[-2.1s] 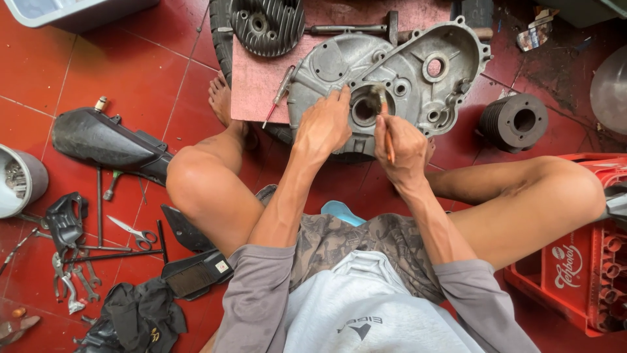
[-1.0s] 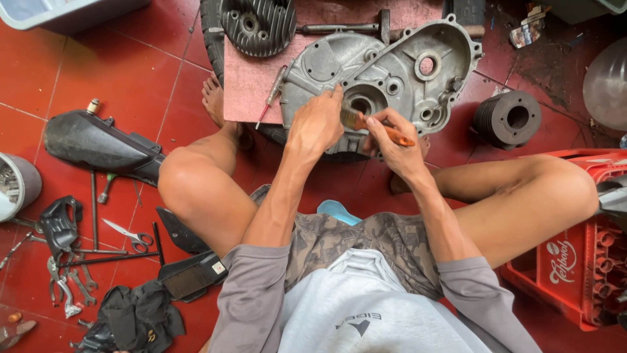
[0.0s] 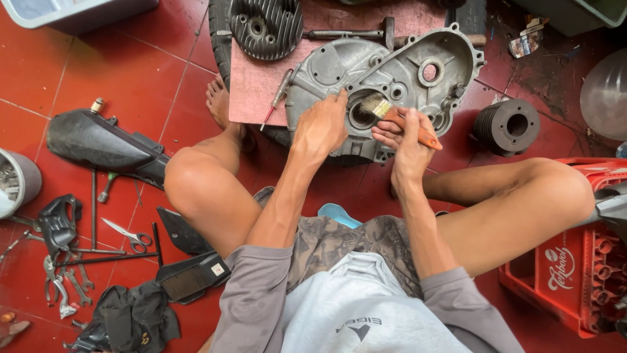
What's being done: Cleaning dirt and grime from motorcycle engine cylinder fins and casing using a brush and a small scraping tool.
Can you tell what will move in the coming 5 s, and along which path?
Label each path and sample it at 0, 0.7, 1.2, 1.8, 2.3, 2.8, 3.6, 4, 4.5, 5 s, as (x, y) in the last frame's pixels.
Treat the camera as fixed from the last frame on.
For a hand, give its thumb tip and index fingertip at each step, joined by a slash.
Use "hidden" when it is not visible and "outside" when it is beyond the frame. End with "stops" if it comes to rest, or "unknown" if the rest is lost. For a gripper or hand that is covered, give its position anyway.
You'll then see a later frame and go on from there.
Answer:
orange-handled paintbrush: (400, 120) (385, 116) (383, 150) (374, 126) (360, 186) (375, 170) (388, 178) (390, 186) (391, 179) (426, 131)
right hand: (416, 111)/(401, 110) (381, 122)/(375, 113) (373, 147)/(373, 147) (365, 125)/(357, 119) (357, 182)/(353, 184) (371, 162)/(366, 165) (387, 171)/(382, 180) (391, 174)/(391, 191) (390, 172)/(384, 179) (420, 116)/(411, 128)

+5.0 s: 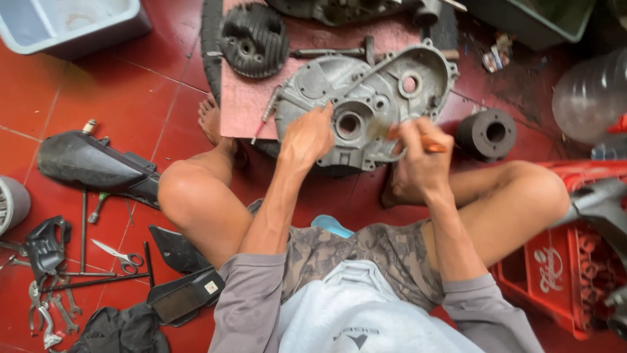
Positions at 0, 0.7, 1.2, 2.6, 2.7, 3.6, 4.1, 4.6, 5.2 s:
orange-handled paintbrush: (406, 137) (396, 91) (378, 95) (333, 135) (317, 134) (317, 133) (313, 132) (313, 122) (263, 147)
left hand: (324, 127)/(326, 105) (326, 132)/(325, 108) (327, 134)/(326, 109) (282, 126)/(266, 109) (294, 157)/(271, 151) (293, 149)/(296, 151) (276, 150)/(287, 146) (275, 155)/(286, 148) (275, 171)/(291, 155)
right hand: (399, 124)/(392, 136) (397, 73)/(386, 86) (375, 72)/(364, 94) (327, 128)/(324, 135) (307, 125)/(314, 142) (309, 129)/(324, 141) (302, 130)/(315, 138) (293, 116)/(311, 131) (263, 161)/(269, 152)

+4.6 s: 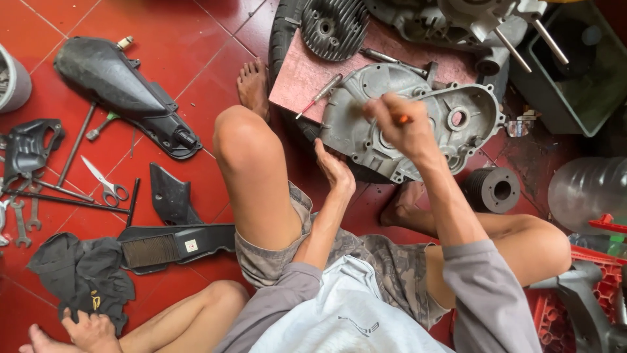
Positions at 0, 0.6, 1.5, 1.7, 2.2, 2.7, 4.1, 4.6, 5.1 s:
orange-handled paintbrush: (384, 114) (319, 121) (324, 99) (329, 94) (338, 132) (389, 125) (403, 66) (386, 49) (388, 63)
left hand: (314, 135)/(324, 133) (304, 151)/(321, 142) (301, 146)/(321, 139) (303, 145)/(323, 140) (301, 144)/(323, 131) (330, 135)/(341, 138) (373, 114)/(369, 95) (348, 88)/(337, 65) (335, 85)/(327, 73)
right hand: (367, 102)/(377, 122) (314, 134)/(321, 128) (315, 100)/(328, 91) (319, 97)/(331, 87) (328, 131)/(341, 132) (374, 116)/(377, 116) (391, 74)/(397, 63) (386, 43)/(387, 45) (394, 57)/(396, 53)

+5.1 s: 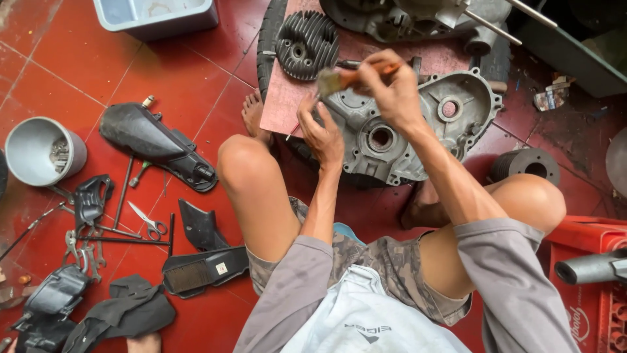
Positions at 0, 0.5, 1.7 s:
orange-handled paintbrush: (357, 76) (370, 70) (363, 88)
right hand: (360, 70)/(362, 67) (366, 71)/(361, 65) (363, 86)/(365, 86)

